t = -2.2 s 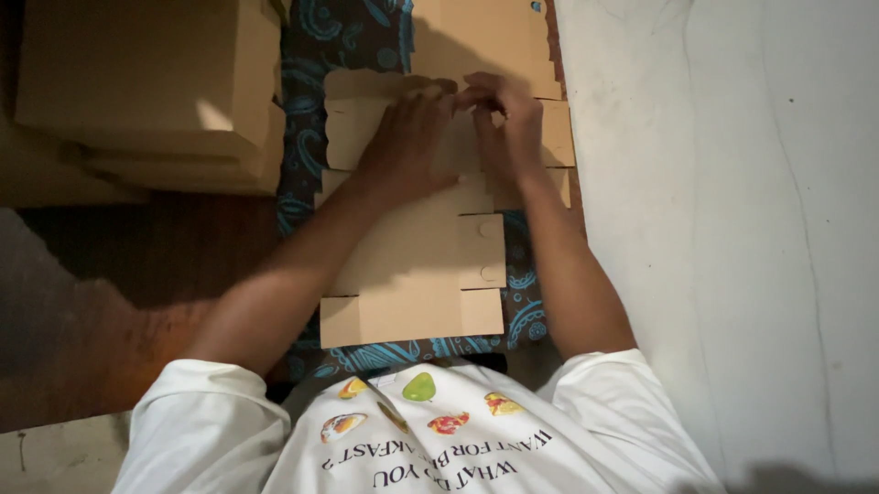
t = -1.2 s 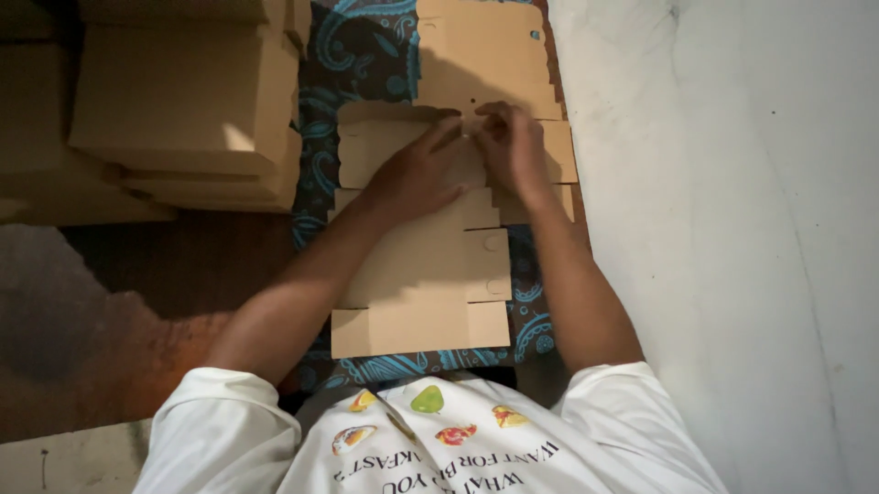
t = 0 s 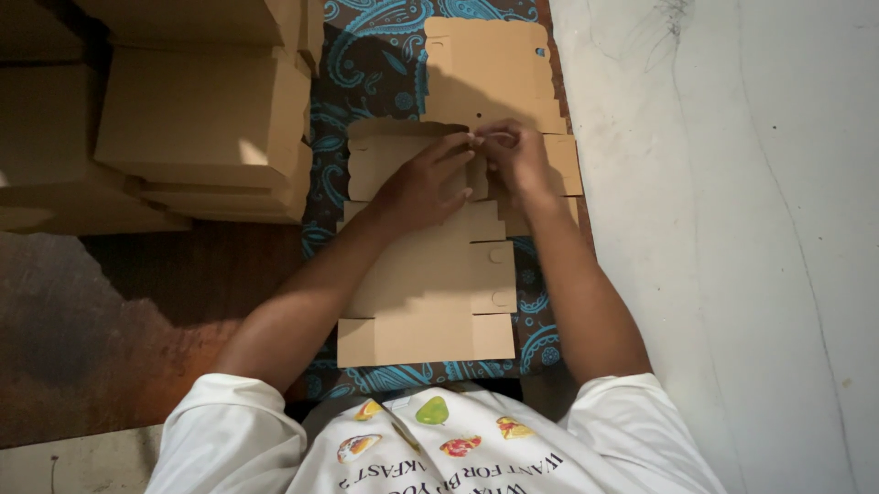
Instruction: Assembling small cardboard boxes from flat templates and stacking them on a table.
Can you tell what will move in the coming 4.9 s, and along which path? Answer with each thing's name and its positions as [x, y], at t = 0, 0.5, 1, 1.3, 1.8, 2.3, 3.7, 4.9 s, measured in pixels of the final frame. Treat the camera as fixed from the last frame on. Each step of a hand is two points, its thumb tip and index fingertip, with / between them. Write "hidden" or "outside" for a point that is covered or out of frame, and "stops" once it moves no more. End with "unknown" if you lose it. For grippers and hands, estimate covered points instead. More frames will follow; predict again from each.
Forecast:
small brown fold-up cardboard box: [423, 240] [422, 241] [429, 235] [429, 237] [431, 236] [429, 232] [430, 237] [412, 183]
left hand: [466, 195]/[475, 158] [465, 190]/[477, 153] [397, 144]/[393, 101] [386, 134]/[384, 129] [389, 140]/[389, 133] [381, 135]/[378, 119] [384, 126]/[384, 117] [465, 235]/[470, 181]
right hand: [482, 139]/[479, 126] [477, 140]/[479, 131] [480, 142]/[478, 118] [411, 185]/[399, 148] [408, 169]/[396, 125] [410, 173]/[395, 132] [406, 165]/[393, 124] [512, 155]/[504, 130]

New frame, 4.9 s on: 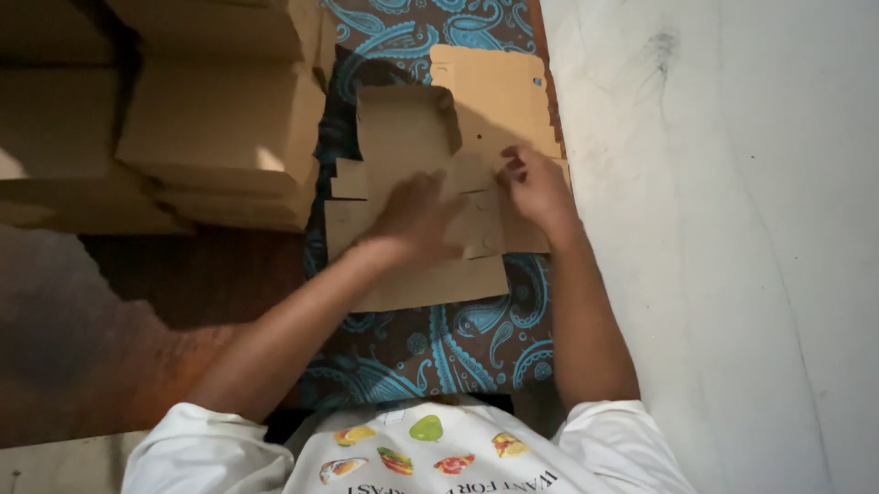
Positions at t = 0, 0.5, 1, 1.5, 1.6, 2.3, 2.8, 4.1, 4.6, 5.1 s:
small brown fold-up cardboard box: [412, 200] [413, 182] [415, 195] [416, 194] [416, 194] [417, 197] [417, 196] [416, 195] [420, 196] [442, 196]
left hand: [462, 252]/[468, 200] [449, 247]/[465, 207] [455, 251]/[458, 184] [455, 253]/[464, 190] [450, 249]/[465, 185] [455, 251]/[473, 185] [452, 252]/[472, 185] [458, 241]/[466, 178] [463, 236]/[473, 183] [389, 195]/[379, 164]
right hand: [508, 178]/[501, 155] [479, 161]/[479, 137] [462, 185]/[480, 134] [463, 205]/[481, 127] [473, 197]/[485, 141] [487, 186]/[480, 155] [479, 184]/[475, 164] [475, 177]/[473, 160] [479, 176]/[477, 157] [491, 172]/[498, 139]

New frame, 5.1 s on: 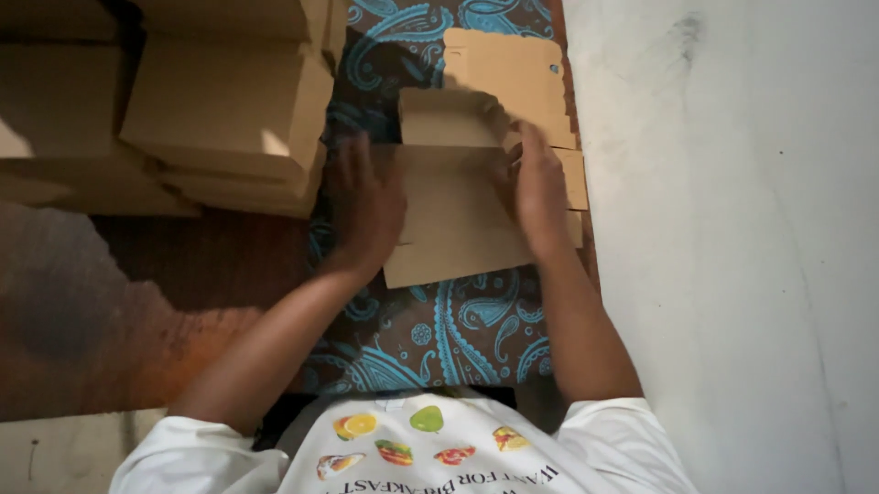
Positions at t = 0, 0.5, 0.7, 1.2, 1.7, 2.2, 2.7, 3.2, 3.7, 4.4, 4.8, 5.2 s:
left hand: [397, 182]/[388, 151] [381, 180]/[383, 157] [393, 181]/[398, 160] [382, 192]/[384, 183] [390, 177]/[377, 168] [390, 166]/[384, 159] [397, 178]/[390, 166] [398, 179]/[391, 169] [400, 181]/[392, 170] [398, 175]/[398, 162] [411, 175]/[406, 176] [418, 192]/[406, 193]
right hand: [503, 162]/[511, 128] [402, 216]/[394, 205] [397, 219]/[392, 208] [405, 191]/[408, 157] [414, 187]/[419, 165] [417, 172]/[404, 168] [404, 184]/[405, 173] [414, 185]/[413, 175] [416, 186]/[413, 175] [408, 184]/[406, 170] [414, 181]/[408, 178] [412, 180]/[409, 164]

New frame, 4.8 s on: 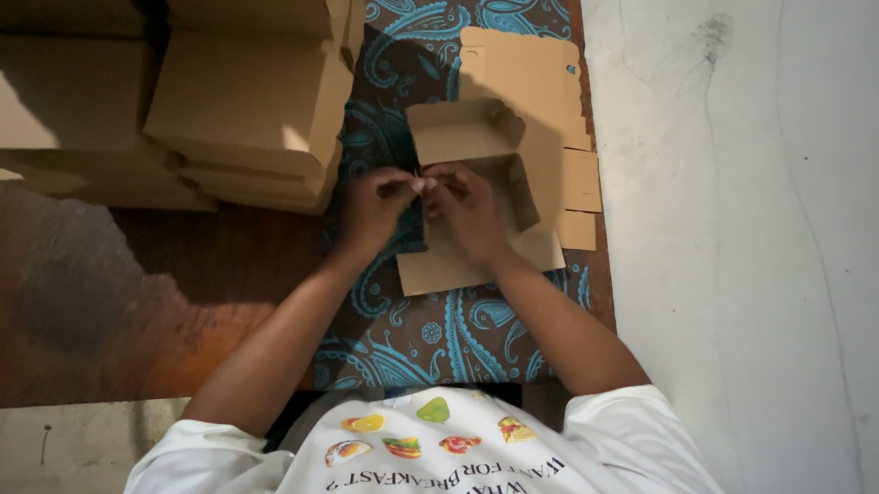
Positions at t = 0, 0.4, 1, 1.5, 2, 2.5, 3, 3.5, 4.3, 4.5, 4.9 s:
small brown fold-up cardboard box: [474, 192] [473, 188] [475, 171] [453, 145] [451, 144] [454, 144] [458, 137] [457, 133] [464, 129] stops
left hand: [426, 174]/[421, 175] [433, 190]/[421, 191] [424, 150]/[415, 178] [464, 145]/[460, 130] [537, 231]/[501, 207] [509, 215]/[501, 213] [507, 184]/[501, 171] [505, 184]/[507, 174] [514, 187]/[513, 168] stops
right hand: [429, 180]/[423, 176] [427, 179]/[425, 162] [459, 205]/[445, 176] [533, 197]/[517, 151] [498, 173]/[512, 144] [518, 165]/[516, 134] [507, 181]/[513, 129] [509, 171]/[522, 124] [514, 176]/[516, 144] stops

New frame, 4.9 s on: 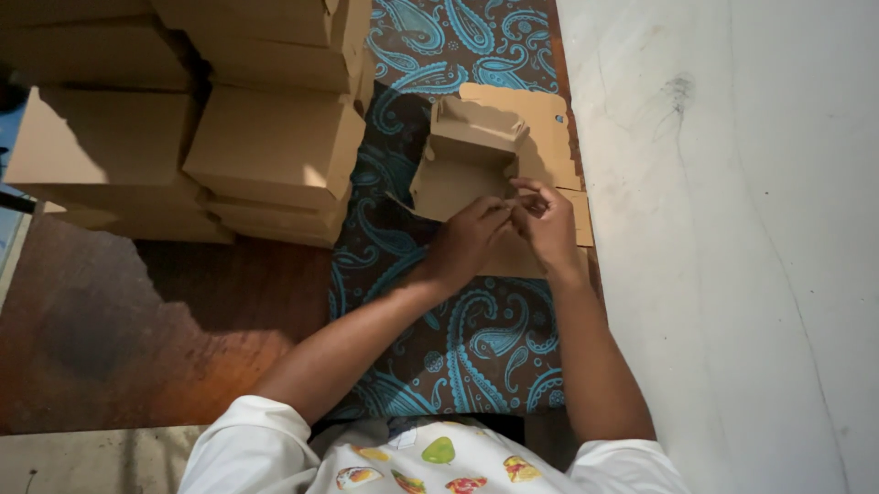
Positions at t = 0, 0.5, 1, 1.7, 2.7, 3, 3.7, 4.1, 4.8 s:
small brown fold-up cardboard box: [467, 170] [466, 169] [462, 167] [461, 168] [468, 169] [472, 168] [473, 174] [474, 176] [459, 207]
left hand: [515, 219]/[513, 205] [516, 217]/[511, 203] [504, 221]/[510, 206] [414, 203]/[410, 201] [434, 214]/[433, 217] [439, 214]/[437, 215] [422, 206]/[425, 204] [437, 208]/[430, 212] [423, 173]/[410, 166]
right hand: [512, 212]/[512, 182] [514, 211]/[517, 180] [508, 206]/[511, 197] [416, 235]/[419, 223] [449, 231]/[440, 207] [447, 225]/[441, 202] [437, 227]/[434, 210] [443, 233]/[439, 218] [505, 158]/[499, 151]

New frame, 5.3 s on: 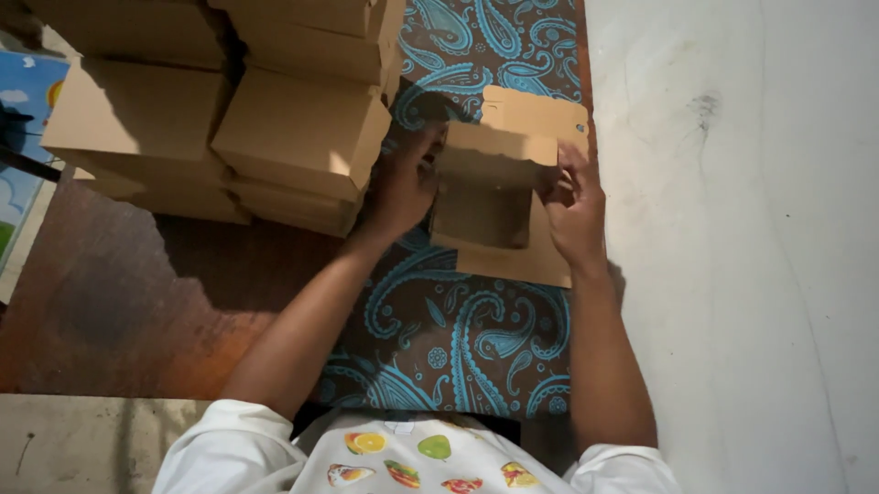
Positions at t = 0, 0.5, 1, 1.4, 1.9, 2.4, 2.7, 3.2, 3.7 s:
small brown fold-up cardboard box: [488, 188] [481, 208] [473, 222] [468, 226] [472, 228] [470, 230] [463, 214] [450, 199] [443, 194]
left hand: [433, 164]/[444, 125] [429, 196]/[441, 159] [432, 246]/[431, 203] [419, 247]/[425, 172] [420, 247]/[436, 211] [420, 249]/[435, 199] [428, 234]/[438, 196] [432, 230]/[429, 185] [425, 232]/[433, 185]
right hand: [543, 191]/[567, 143] [526, 221]/[521, 175] [524, 248]/[490, 226] [511, 252]/[489, 222] [519, 270]/[493, 242] [545, 274]/[492, 233] [501, 260]/[489, 218] [484, 244]/[478, 205] [474, 248]/[470, 216]

